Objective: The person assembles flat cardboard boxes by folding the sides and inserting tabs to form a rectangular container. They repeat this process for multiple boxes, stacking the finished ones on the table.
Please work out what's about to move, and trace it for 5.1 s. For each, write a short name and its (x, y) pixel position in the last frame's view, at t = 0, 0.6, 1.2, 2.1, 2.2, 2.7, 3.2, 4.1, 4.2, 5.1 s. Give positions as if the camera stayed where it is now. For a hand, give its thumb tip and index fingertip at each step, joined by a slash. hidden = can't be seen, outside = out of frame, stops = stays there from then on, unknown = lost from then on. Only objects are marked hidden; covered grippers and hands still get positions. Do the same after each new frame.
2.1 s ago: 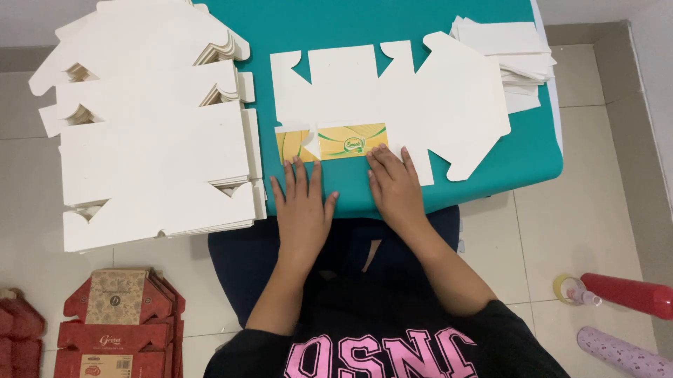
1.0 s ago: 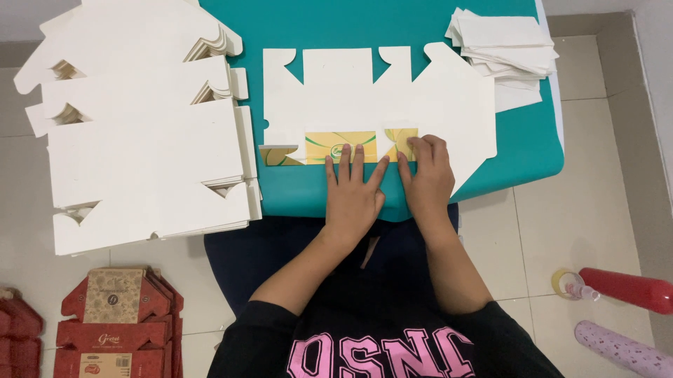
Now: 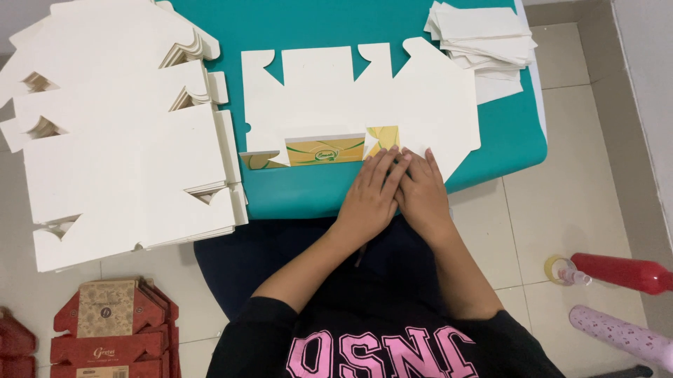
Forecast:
yellow and white folding cardboard box: (360, 107) (362, 109) (361, 110) (362, 111) (361, 110) (355, 112) (355, 113) (366, 141) (366, 145) (424, 115)
left hand: (392, 190)/(409, 156) (399, 191)/(412, 156) (404, 188)/(408, 156) (407, 189)/(409, 156) (406, 189)/(408, 156) (406, 189)/(408, 156) (403, 186)/(409, 155) (393, 221)/(403, 202) (394, 221)/(400, 207) (338, 171)/(332, 144)
right hand: (389, 180)/(388, 162) (444, 147)/(469, 135) (421, 159)/(418, 153) (459, 153)/(468, 145) (455, 155)/(467, 137) (460, 122)/(468, 98) (457, 116)/(462, 96) (469, 133)/(472, 117) (463, 134)/(475, 116) (384, 212)/(435, 183)

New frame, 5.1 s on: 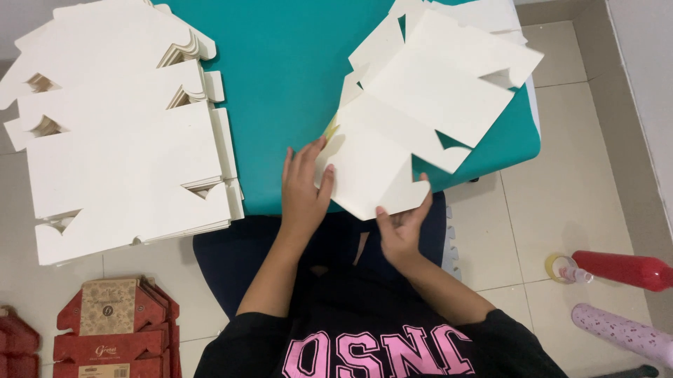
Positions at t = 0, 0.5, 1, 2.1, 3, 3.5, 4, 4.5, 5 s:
yellow and white folding cardboard box: (415, 110) (392, 133) (381, 115) (388, 110) (385, 113) (383, 116) (381, 118) (382, 123) (381, 125)
left hand: (332, 167)/(325, 141) (294, 139)/(295, 117) (313, 193)/(294, 171) (327, 197)/(310, 171) (356, 193)/(342, 161) (360, 200)/(344, 160) (367, 207)/(354, 163) stops
right hand: (378, 207)/(428, 177) (342, 210)/(346, 189) (313, 200)/(316, 175) (317, 181)/(314, 163) (353, 192)/(344, 166) (363, 161)/(377, 130) (360, 193)/(361, 167) (374, 176)/(376, 163) (388, 176)/(393, 165)

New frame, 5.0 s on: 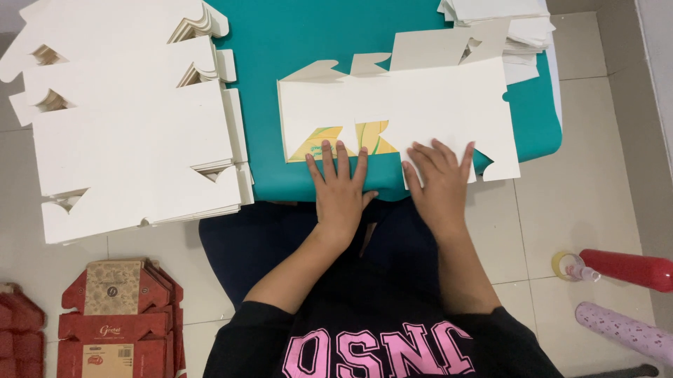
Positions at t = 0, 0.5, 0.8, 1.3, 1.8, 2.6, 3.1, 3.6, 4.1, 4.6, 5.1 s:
yellow and white folding cardboard box: (397, 109) (399, 105) (396, 105) (397, 105) (394, 105) (389, 106) (389, 104) (407, 101) (379, 90) (345, 31) (335, 25)
left hand: (374, 194)/(364, 149) (376, 192)/(362, 150) (374, 190)/(362, 150) (375, 189)/(362, 150) (429, 206)/(445, 152) (459, 193)/(471, 136) (467, 193)/(464, 136) (458, 88)/(428, 42) (430, 127)/(430, 83) (376, 72)/(376, 61) (380, 61)/(381, 53)
right hand: (402, 162)/(407, 151) (445, 140)/(474, 127) (433, 145)/(444, 125) (445, 155)/(447, 139) (445, 153)/(452, 137) (496, 152)/(513, 132) (493, 137)/(507, 123) (508, 152)/(513, 134) (460, 123)/(454, 116) (421, 55)/(416, 56) (415, 53)/(415, 44)

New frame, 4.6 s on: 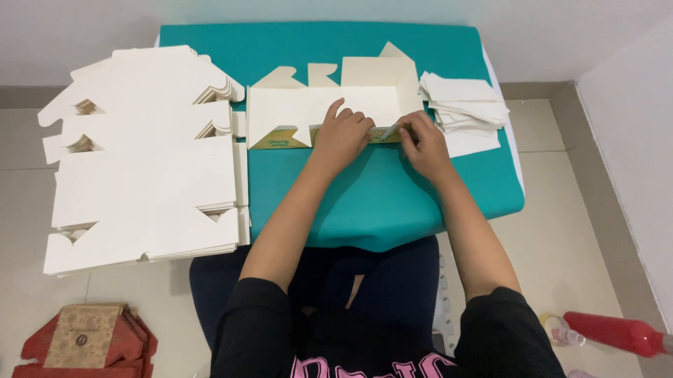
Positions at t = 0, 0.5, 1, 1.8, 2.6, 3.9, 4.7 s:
yellow and white folding cardboard box: (342, 105) (334, 100) (338, 101) (334, 100) (341, 96) (346, 99) (364, 98)
left hand: (366, 137)/(367, 129) (370, 129)/(370, 123) (370, 129)/(371, 121) (371, 128)/(373, 121) (345, 127)/(357, 115) (378, 124)/(389, 114) (310, 101)/(320, 86)
right hand: (403, 126)/(400, 126) (399, 124)/(398, 118) (405, 120)/(405, 115) (391, 125)/(384, 109) (396, 122)/(392, 108) (398, 126)/(402, 118) (410, 121)/(408, 107)

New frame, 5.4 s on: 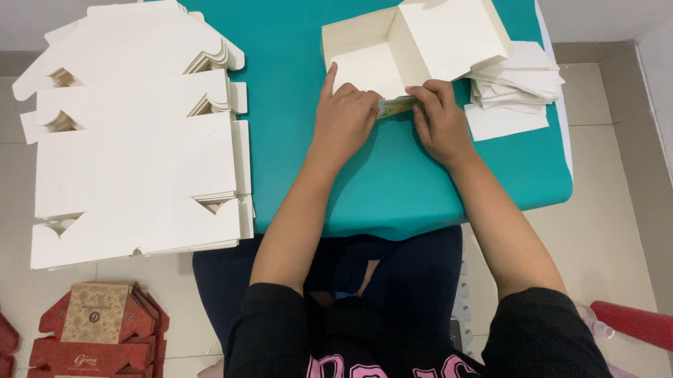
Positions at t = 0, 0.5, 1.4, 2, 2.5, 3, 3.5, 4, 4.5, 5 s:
yellow and white folding cardboard box: (405, 58) (404, 62) (409, 60) (410, 59) (411, 58) (408, 60) (410, 59) (410, 59) (406, 60) (383, 97)
left hand: (372, 102)/(373, 106) (367, 102)/(367, 93) (380, 115)/(382, 111) (376, 109)/(377, 110) (375, 108)/(378, 103) (362, 99)/(361, 96) (367, 95)/(367, 91) (373, 99)/(369, 89) (385, 107)/(381, 109) (323, 59)/(319, 39)
right hand: (418, 106)/(411, 89) (438, 105)/(443, 101) (417, 102)/(426, 100) (415, 103)/(410, 93) (413, 112)/(396, 92) (411, 113)/(395, 95) (413, 115)/(397, 95) (413, 117)/(399, 97) (412, 112)/(399, 100) (436, 113)/(424, 114)

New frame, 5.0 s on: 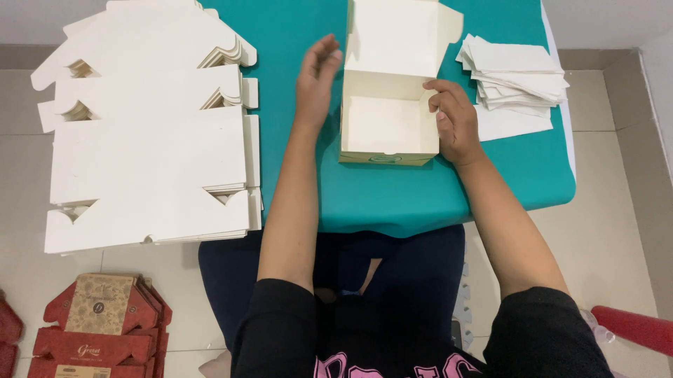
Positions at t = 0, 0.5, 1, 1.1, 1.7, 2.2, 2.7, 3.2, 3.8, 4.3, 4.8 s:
yellow and white folding cardboard box: (392, 94) (381, 92) (377, 85) (378, 84) (377, 83) (383, 87) (384, 87) (387, 76) (386, 83) stops
white paper napkin: (512, 58) (512, 58) (536, 52) (538, 52) (540, 43) (453, 18) (380, 114) stops
left hand: (335, 57)/(332, 38) (344, 74)/(352, 70) (342, 71)/(344, 78) (343, 71)/(346, 77) (342, 70)/(349, 67) (333, 57)/(351, 55) (341, 51)/(350, 47) (340, 59)/(334, 36) (327, 49)/(320, 37) (351, 70)/(334, 52) (346, 71)/(332, 54)
right hand: (444, 111)/(432, 112) (504, 68)/(501, 47) (479, 68)/(483, 59) (491, 62)/(485, 62) (513, 48)/(500, 46) (452, 52)/(439, 33) (400, 91)/(387, 92) (439, 28)/(432, 2) (442, 62)/(439, 34) (431, 69)/(438, 63) (430, 74)/(437, 70)

